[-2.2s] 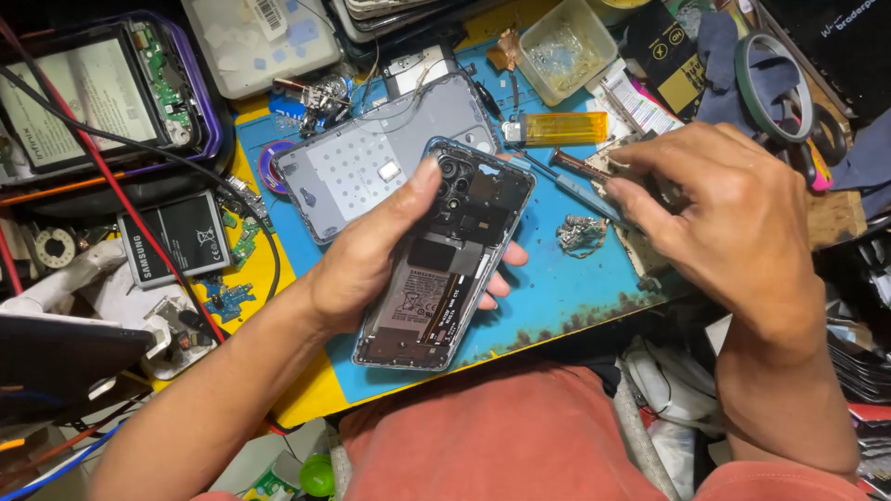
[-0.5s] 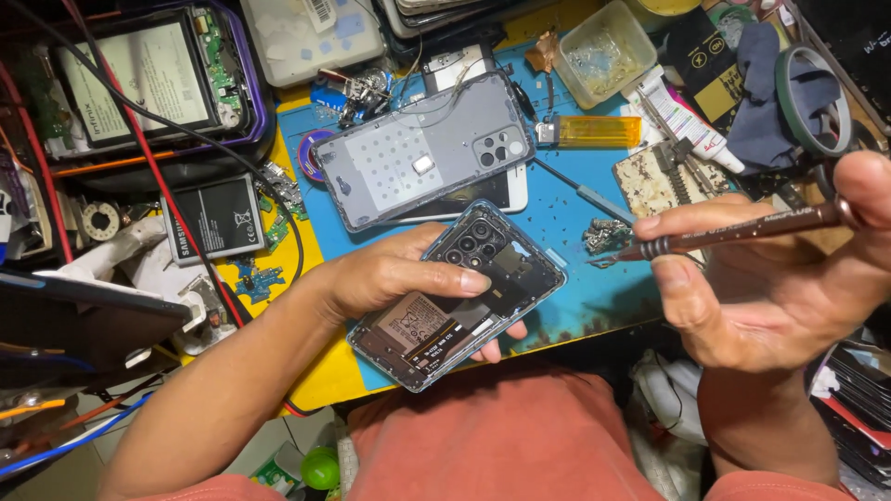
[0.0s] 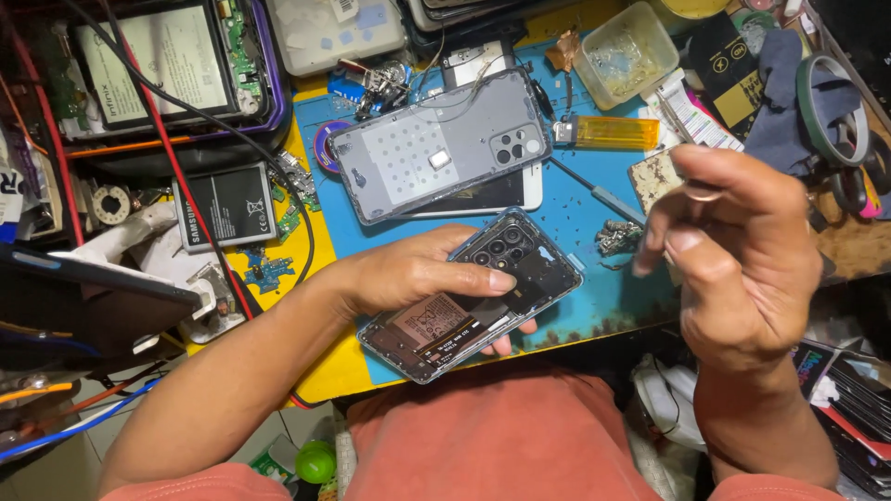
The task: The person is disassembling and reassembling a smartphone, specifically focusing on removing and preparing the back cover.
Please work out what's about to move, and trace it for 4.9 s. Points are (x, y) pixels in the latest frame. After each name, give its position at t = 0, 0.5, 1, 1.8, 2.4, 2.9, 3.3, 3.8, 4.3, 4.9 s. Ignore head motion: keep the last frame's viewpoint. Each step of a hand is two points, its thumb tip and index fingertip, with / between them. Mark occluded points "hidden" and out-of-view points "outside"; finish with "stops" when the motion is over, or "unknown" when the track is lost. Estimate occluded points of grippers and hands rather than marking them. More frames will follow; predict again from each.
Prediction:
opened smartphone with exposed internals: (471, 295) (463, 304) (471, 279) (477, 278) (468, 266) (465, 266) (463, 266) (464, 270) stops
brown precision screwdriver: (682, 216) (566, 210) (667, 203) (639, 235) (711, 245) (664, 255) (650, 255) (645, 247) (636, 242) (649, 245)
small blue plastic pry pick: (575, 262) (571, 241) (567, 221) (568, 232) (556, 197) (551, 196) (549, 195) (551, 201) stops
left hand: (506, 290)/(536, 296) (516, 296)/(522, 319) (500, 257)/(538, 257) (499, 279)/(536, 263) (492, 235)/(530, 246) (494, 235)/(527, 237) (496, 235)/(528, 240) (503, 243)/(528, 240) (505, 244)/(526, 238) (501, 246)/(532, 244)
right hand: (685, 235)/(691, 159) (534, 225)/(542, 245) (608, 206)/(594, 202) (583, 243)/(582, 249) (682, 229)/(739, 201) (625, 249)/(665, 239) (612, 253)/(650, 218) (621, 240)/(677, 206) (619, 230)/(656, 222) (641, 250)/(728, 189)

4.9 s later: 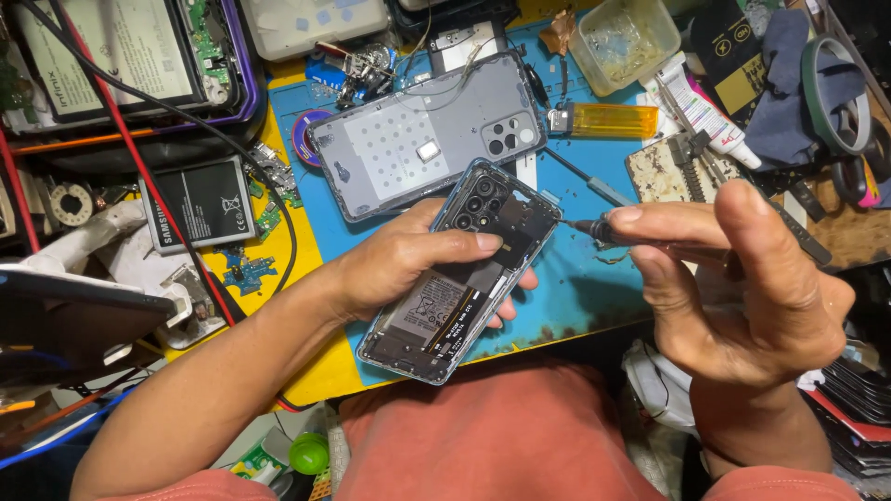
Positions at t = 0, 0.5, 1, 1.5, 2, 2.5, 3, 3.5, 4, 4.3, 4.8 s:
opened smartphone with exposed internals: (459, 273) (458, 276) (457, 275) (458, 274) (459, 282) (464, 285) (458, 304) (460, 307) (456, 277) (453, 279) (457, 293)
brown precision screwdriver: (654, 246) (647, 246) (637, 245) (622, 241) (688, 144) (678, 172) stops
small blue plastic pry pick: (551, 198) (549, 200) (549, 201) (549, 199) (559, 218) (569, 233) (566, 226) (563, 219) (560, 212) (554, 212) (535, 213)
left hand: (495, 245)/(527, 241) (495, 246)/(522, 238) (495, 251)/(522, 242) (497, 250)/(526, 244) (494, 265)/(524, 263) (471, 192)/(547, 276) (487, 211)/(534, 319) (488, 213)/(530, 321) (459, 181)/(540, 257) (457, 185)/(541, 252) (479, 199)/(532, 294)
right hand: (644, 250)/(743, 188) (639, 235)/(707, 203) (604, 240)/(671, 222) (628, 235)/(666, 228) (690, 156)/(697, 88) (576, 244)/(569, 208) (559, 250)/(564, 255) (532, 227)/(560, 256) (562, 231)/(578, 205) (560, 222)/(561, 216) (555, 234)/(539, 215)

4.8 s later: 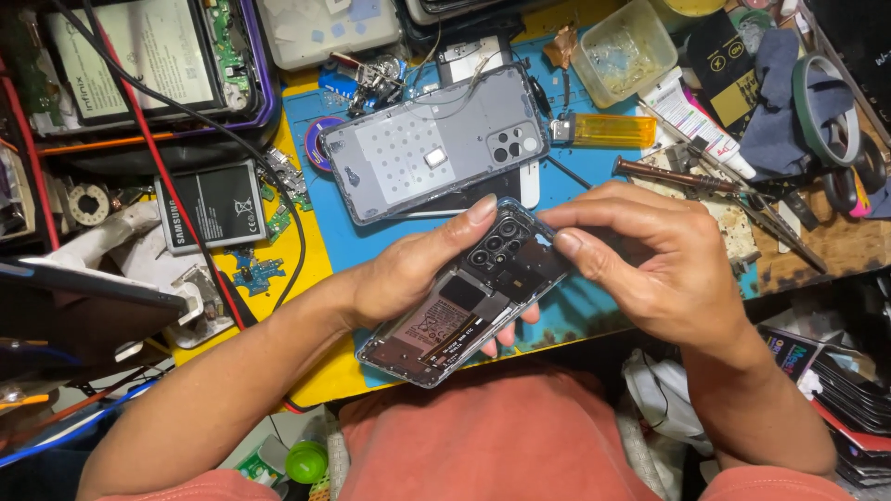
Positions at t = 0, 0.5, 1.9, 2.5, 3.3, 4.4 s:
left hand: (488, 201)/(538, 294) (498, 215)/(536, 311) (490, 201)/(540, 300) (511, 243)/(532, 285) (516, 257)/(531, 282) (510, 245)/(533, 271)
right hand: (561, 236)/(545, 218) (529, 222)/(553, 245) (547, 214)/(555, 227) (565, 204)/(572, 218) (552, 227)/(534, 211) (563, 229)/(544, 216)

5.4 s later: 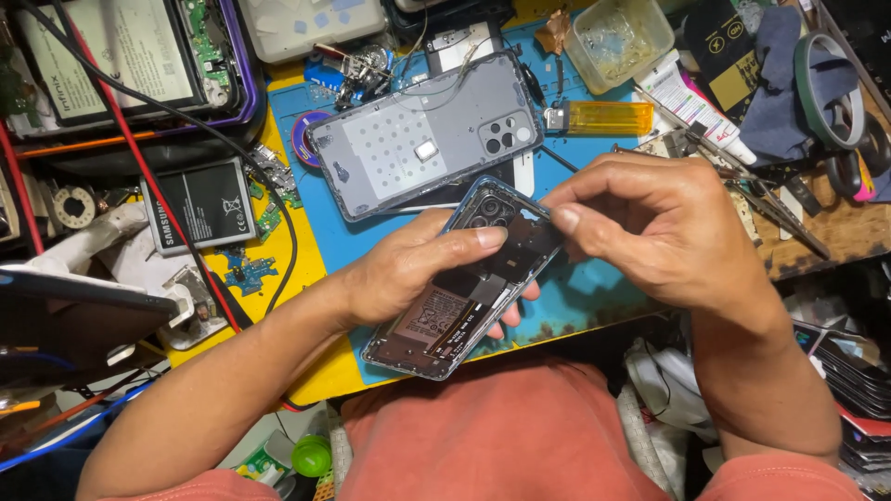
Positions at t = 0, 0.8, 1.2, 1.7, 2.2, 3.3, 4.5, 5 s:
left hand: (500, 236)/(530, 265) (488, 222)/(534, 242) (489, 226)/(531, 244) (486, 223)/(528, 239) (481, 216)/(536, 235) (478, 216)/(536, 233) (473, 201)/(534, 226) (474, 203)/(533, 230)
right hand: (555, 214)/(548, 207) (571, 202)/(575, 200) (569, 210)/(550, 198) (559, 201)/(545, 193) (564, 212)/(551, 191) (577, 202)/(560, 188) (554, 206)/(556, 182) (589, 159)/(575, 172)

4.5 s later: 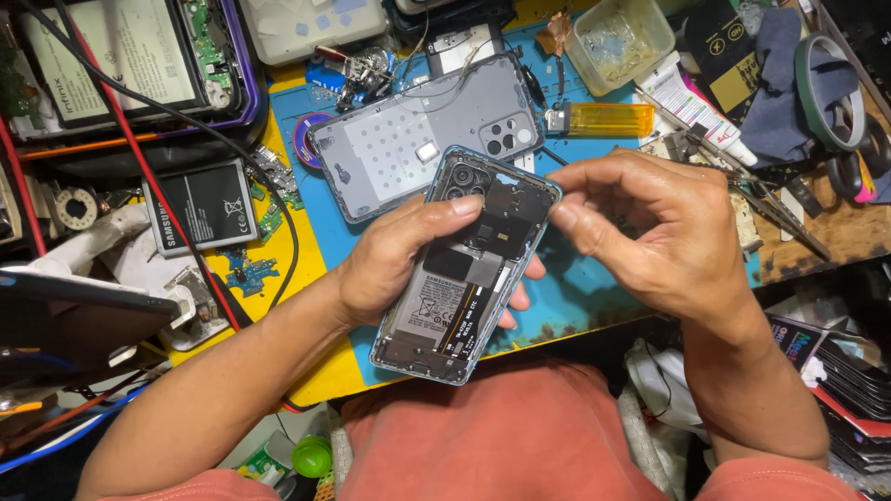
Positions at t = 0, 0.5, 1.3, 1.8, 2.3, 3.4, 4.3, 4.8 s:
opened smartphone with exposed internals: (466, 266) (468, 267) (466, 264) (464, 267) (466, 267) (458, 260) (457, 255) (459, 242)
left hand: (475, 203)/(536, 228) (475, 205)/(535, 231) (486, 215)/(530, 227) (488, 218)/(531, 236) (480, 208)/(538, 235) (472, 191)/(526, 225) (470, 191)/(526, 222) (443, 179)/(514, 187)
right hand: (556, 207)/(558, 184) (591, 161)/(576, 173) (561, 192)/(550, 185) (546, 201)/(556, 193) (537, 239)/(547, 183) (547, 213)/(555, 218) (582, 198)/(594, 208) (519, 229)/(530, 197)

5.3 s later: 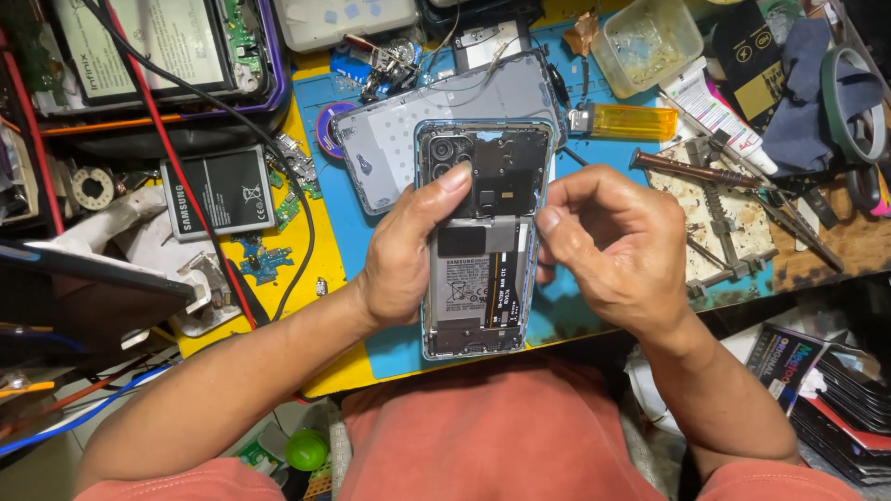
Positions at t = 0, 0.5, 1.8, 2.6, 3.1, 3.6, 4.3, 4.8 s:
opened smartphone with exposed internals: (482, 241) (484, 246) (459, 209) (483, 240) (510, 294) (504, 277) (468, 200) (462, 195)
left hand: (461, 174)/(531, 222) (461, 175)/(545, 206) (429, 153)/(502, 140) (495, 186)/(546, 203) (469, 169)/(588, 244) (475, 309)/(510, 198) (503, 216)/(546, 164) (495, 215)/(534, 161)
right hand: (542, 211)/(546, 216) (551, 191)/(552, 231) (541, 218)/(531, 202) (613, 194)/(611, 172) (614, 221)/(594, 196) (681, 199)/(654, 178) (624, 213)/(624, 202) (636, 211)/(615, 197)

